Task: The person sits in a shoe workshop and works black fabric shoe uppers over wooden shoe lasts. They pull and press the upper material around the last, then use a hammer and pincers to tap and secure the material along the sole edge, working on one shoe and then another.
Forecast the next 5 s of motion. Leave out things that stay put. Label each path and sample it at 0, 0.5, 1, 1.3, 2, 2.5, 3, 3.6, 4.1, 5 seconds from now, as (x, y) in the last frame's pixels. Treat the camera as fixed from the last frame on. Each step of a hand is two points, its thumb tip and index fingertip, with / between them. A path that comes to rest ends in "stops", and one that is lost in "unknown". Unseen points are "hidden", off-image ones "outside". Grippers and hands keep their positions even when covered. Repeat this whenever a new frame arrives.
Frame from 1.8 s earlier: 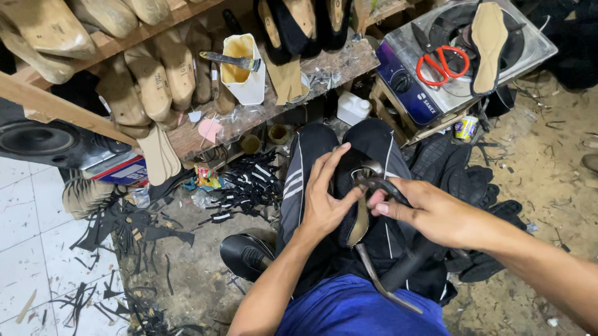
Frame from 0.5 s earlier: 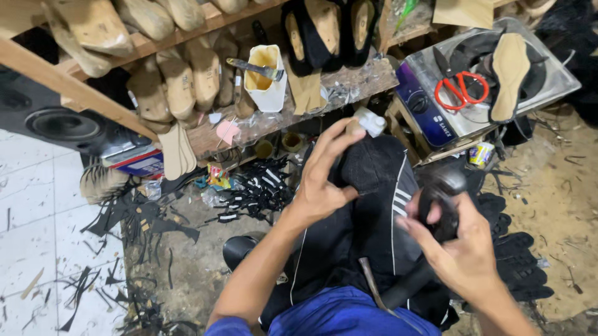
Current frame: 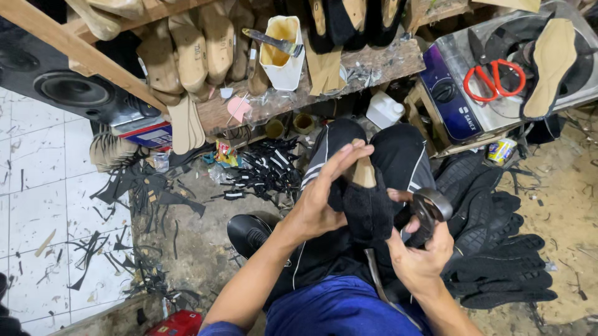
black fabric shoe on wooden last: (367, 201) (372, 211) (360, 226) (361, 231) (362, 229) (368, 221) (370, 229) (371, 228) (370, 231) (368, 233)
metal pincers with dark handles: (428, 215) (443, 210) (426, 213) (419, 221) (405, 206) (399, 184) (403, 191) (407, 188) (403, 194) (403, 198)
left hand: (369, 211)/(348, 147) (378, 235)/(383, 169) (372, 155)/(380, 177) (375, 159)/(378, 185) (378, 153)/(377, 176) (381, 146)/(376, 170) (387, 151)/(377, 173) (387, 151)/(376, 174) (386, 155)/(379, 177) (384, 157)/(380, 178)
right hand: (384, 220)/(407, 201) (397, 223)/(422, 213) (408, 230)/(409, 225) (407, 240)/(396, 236) (401, 223)/(413, 213) (425, 200)/(430, 194) (430, 214)/(424, 201) (440, 205)/(434, 193) (428, 215)/(421, 201) (425, 222)/(422, 214)

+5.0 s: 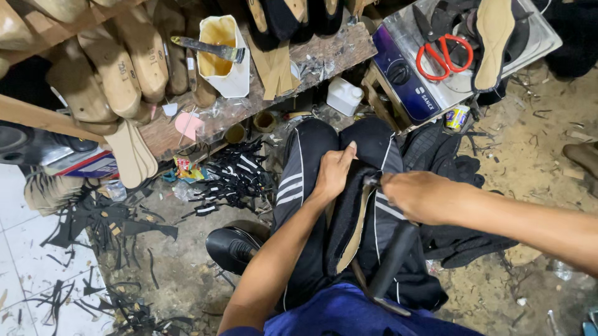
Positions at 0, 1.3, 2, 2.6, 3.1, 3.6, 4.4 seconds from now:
black fabric shoe on wooden last: (349, 219) (343, 217) (341, 158) (334, 153) (330, 153) (325, 157) (320, 162)
metal pincers with dark handles: (377, 181) (389, 179) (375, 180) (367, 174) (354, 173) (355, 179) (355, 191)
left hand: (352, 143)/(352, 164) (347, 141)/(350, 163) (331, 100)/(345, 122) (319, 80)/(338, 117) (310, 88)/(328, 121) (300, 93)/(316, 128) (291, 104)/(307, 136)
right hand: (401, 201)/(397, 193) (392, 196)/(393, 192) (389, 197)/(396, 184) (375, 191)/(390, 176) (368, 192)/(378, 183) (360, 197)/(375, 187) (351, 214)/(355, 209)

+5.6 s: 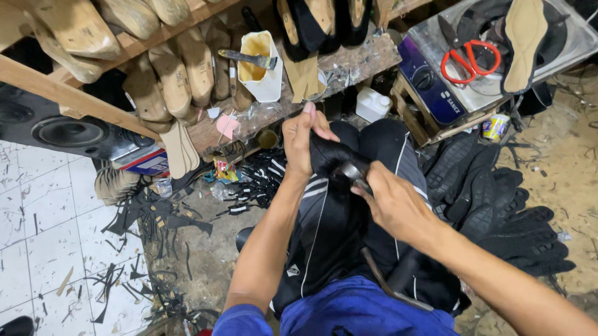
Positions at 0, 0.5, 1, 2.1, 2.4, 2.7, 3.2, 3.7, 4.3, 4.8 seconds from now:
black fabric shoe on wooden last: (334, 159) (334, 159) (337, 166) (334, 173) (333, 170) (332, 171) (335, 173) (331, 176) (328, 182) (326, 179)
metal pincers with dark handles: (359, 181) (355, 181) (355, 191) (357, 199) (353, 192) (350, 193) (347, 196) (350, 200) (348, 204) (337, 201)
left hand: (305, 107)/(321, 136) (307, 107)/(322, 136) (311, 116)/(325, 146) (301, 125)/(315, 154) (299, 122)/(312, 151) (297, 123)/(311, 152) (302, 127)/(315, 155) (297, 130)/(310, 159) (290, 137)/(302, 164) (279, 134)/(295, 158)
right hand: (353, 191)/(367, 179) (356, 191)/(370, 185) (364, 208)/(375, 199) (350, 218)/(352, 206) (341, 204)/(349, 190) (351, 215)/(360, 200) (350, 220)/(364, 212) (348, 220)/(358, 207) (345, 223)/(350, 210) (334, 232)/(349, 222)

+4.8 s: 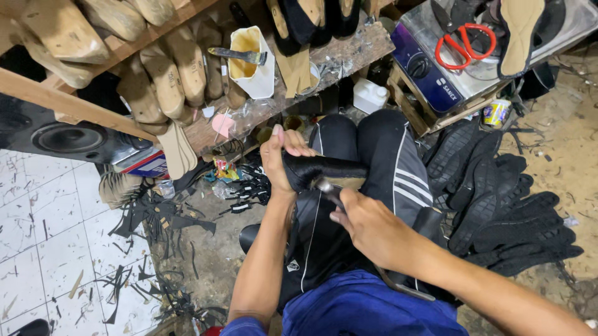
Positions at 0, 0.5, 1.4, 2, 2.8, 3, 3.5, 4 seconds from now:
black fabric shoe on wooden last: (323, 173) (359, 151) (365, 164) (372, 156) (367, 156) (373, 151) (358, 180) (351, 186)
metal pincers with dark handles: (333, 194) (362, 273) stops
hammer with curved metal head and black handle: (398, 277) (406, 271) (432, 209) (370, 179) (392, 171) (424, 146) (460, 179) (427, 178)
left hand: (274, 129)/(292, 153) (283, 116)/(295, 130) (300, 121)/(313, 140) (303, 119)/(317, 136) (301, 118)/(317, 133) (336, 137)/(324, 122) (389, 170)/(387, 118) (383, 173)/(380, 133)
right hand: (333, 225)/(347, 215) (435, 270)/(406, 249) (388, 205)/(389, 200) (365, 191)/(371, 178) (380, 177)/(386, 161) (406, 154)/(412, 142) (429, 179)/(428, 180) (432, 199)/(425, 183)

